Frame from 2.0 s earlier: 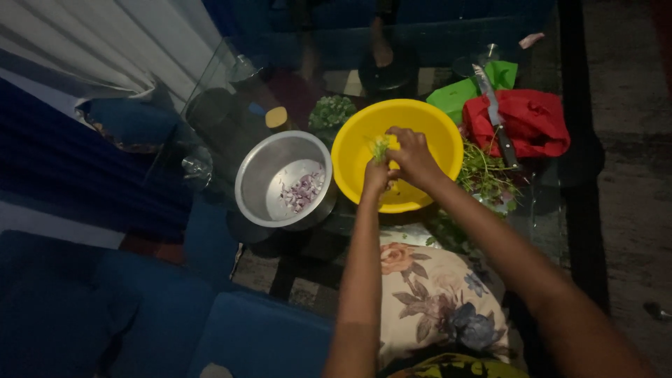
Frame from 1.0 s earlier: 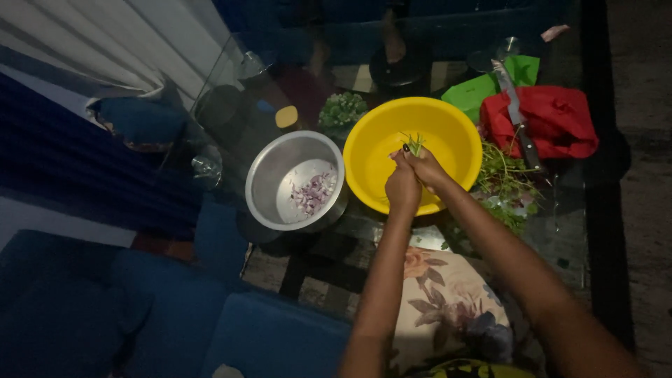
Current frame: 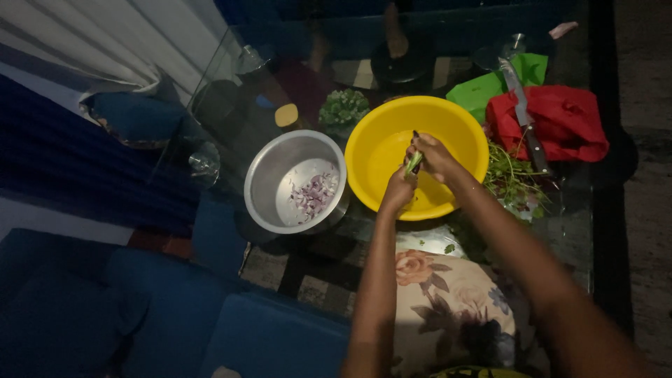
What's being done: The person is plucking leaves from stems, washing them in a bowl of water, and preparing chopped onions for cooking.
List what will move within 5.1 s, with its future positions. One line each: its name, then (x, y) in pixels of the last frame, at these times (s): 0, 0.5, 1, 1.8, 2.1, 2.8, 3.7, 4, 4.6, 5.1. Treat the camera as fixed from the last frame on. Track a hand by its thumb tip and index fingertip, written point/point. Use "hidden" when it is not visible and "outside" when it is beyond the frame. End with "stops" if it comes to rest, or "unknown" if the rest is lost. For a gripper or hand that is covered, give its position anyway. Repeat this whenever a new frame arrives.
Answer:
bunch of green herb stems: (415, 160) (394, 153) (397, 150) (402, 145) (400, 141) (397, 144) (384, 139) (376, 129) (352, 131) (358, 127)
yellow plastic basin: (417, 158) (417, 158) (417, 158) (417, 158) (417, 158) (417, 158) (434, 153) (424, 132) (402, 93) (394, 98)
left hand: (415, 174)/(418, 173) (398, 164)/(397, 163) (411, 154)/(411, 157) (400, 158)/(400, 164) (399, 156)/(401, 154) (403, 150)/(401, 157) (395, 146)/(392, 146) (388, 138)/(387, 139) (365, 137)/(369, 142) (369, 134)/(370, 130)
right hand: (413, 137)/(411, 141) (421, 163)/(428, 167) (422, 146)/(408, 146) (430, 134)/(436, 109) (413, 152)/(417, 134) (436, 195)/(432, 142) (436, 227)/(427, 207) (432, 186)/(425, 183) (417, 135)/(418, 137) (398, 164)/(410, 157)

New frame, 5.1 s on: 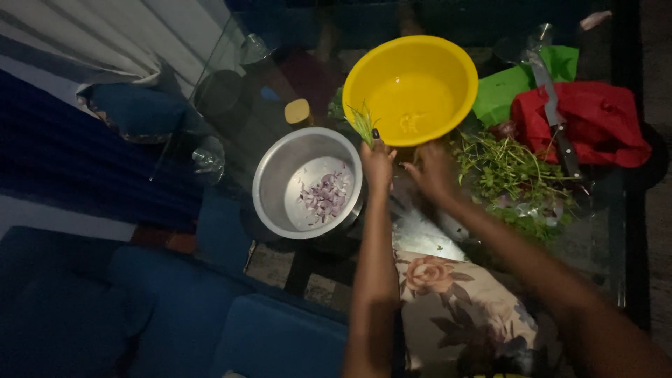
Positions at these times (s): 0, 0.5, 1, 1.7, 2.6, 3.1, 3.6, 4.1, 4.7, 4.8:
bunch of green herb stems: (364, 127) (289, 146) (273, 171) (335, 86) (358, 137) (388, 133) (384, 155) (367, 166) (348, 121) (350, 116)
metal pot with chopped onions: (308, 184) (303, 185) (365, 201) (402, 220) (411, 206) stops
large black-handled knife: (553, 116) (553, 116) (553, 116) (553, 116) (537, 125) (431, 128) (402, 127) (393, 152) (369, 121) (371, 119)
left hand: (376, 135)/(377, 130) (309, 152)/(312, 150) (292, 176)/(299, 180) (354, 105)/(358, 97) (370, 150)/(373, 153) (401, 152)/(402, 150) (394, 172)/(387, 169) (368, 183)/(365, 174) (355, 139)/(353, 135) (358, 131)/(358, 133)
right hand: (406, 167)/(419, 159) (345, 189)/(347, 198) (412, 185)/(410, 191) (457, 186)/(459, 192) (534, 131)/(558, 123) (428, 144)/(426, 133) (395, 141)/(406, 152) (426, 42)/(424, 53) (419, 106)/(435, 92) (420, 106)/(436, 108)

